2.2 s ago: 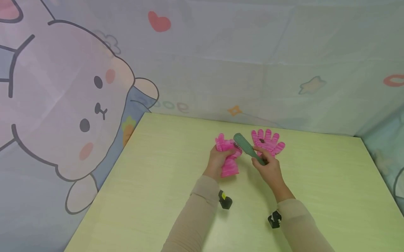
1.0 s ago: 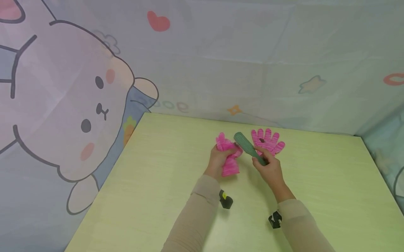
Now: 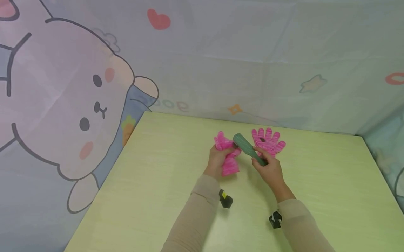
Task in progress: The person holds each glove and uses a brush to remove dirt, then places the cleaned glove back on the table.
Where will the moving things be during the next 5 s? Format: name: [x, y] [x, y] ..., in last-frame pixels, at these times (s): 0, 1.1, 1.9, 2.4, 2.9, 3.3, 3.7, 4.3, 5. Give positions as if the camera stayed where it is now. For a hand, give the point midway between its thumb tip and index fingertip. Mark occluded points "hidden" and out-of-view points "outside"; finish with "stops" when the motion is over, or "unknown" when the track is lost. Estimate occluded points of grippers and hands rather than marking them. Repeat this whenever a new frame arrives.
green cleaning brush: [248, 148] [247, 151] [247, 153] [249, 155] [247, 158] [246, 159] [247, 161] [249, 160] [265, 150]
pink knit glove: [227, 152] [226, 152] [226, 153] [225, 155] [225, 158] [224, 158] [222, 156] [220, 152] [217, 151]
left hand: [228, 145] [228, 145] [227, 147] [224, 148] [220, 149] [218, 149] [216, 147] [208, 144] [223, 153]
right hand: [249, 152] [247, 154] [247, 156] [249, 158] [248, 161] [247, 162] [248, 163] [250, 162] [263, 156]

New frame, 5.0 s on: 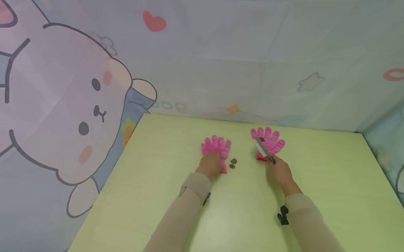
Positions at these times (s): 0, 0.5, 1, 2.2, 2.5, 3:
green cleaning brush: [264, 150] [258, 150] [259, 152] [254, 137] [244, 145] [255, 141]
pink knit glove: [217, 151] [219, 145] hidden [216, 142] stops
pink knit glove: [268, 143] [268, 143] [268, 144] [242, 144] [237, 148] [236, 151]
left hand: [223, 154] [226, 140] unknown
right hand: [263, 156] [257, 154] [258, 156] [249, 145] [238, 152] [248, 149]

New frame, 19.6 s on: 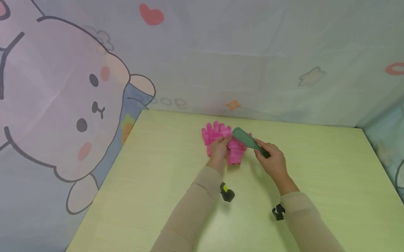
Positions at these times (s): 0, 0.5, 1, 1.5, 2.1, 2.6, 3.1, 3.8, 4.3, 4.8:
green cleaning brush: [249, 141] [253, 139] [252, 141] [256, 139] [255, 139] [258, 139] [256, 140] [258, 142] [261, 142] [274, 136]
pink knit glove: [236, 146] [238, 147] [239, 148] [242, 147] [240, 146] [240, 146] [239, 146] [238, 146] [239, 145] [246, 144]

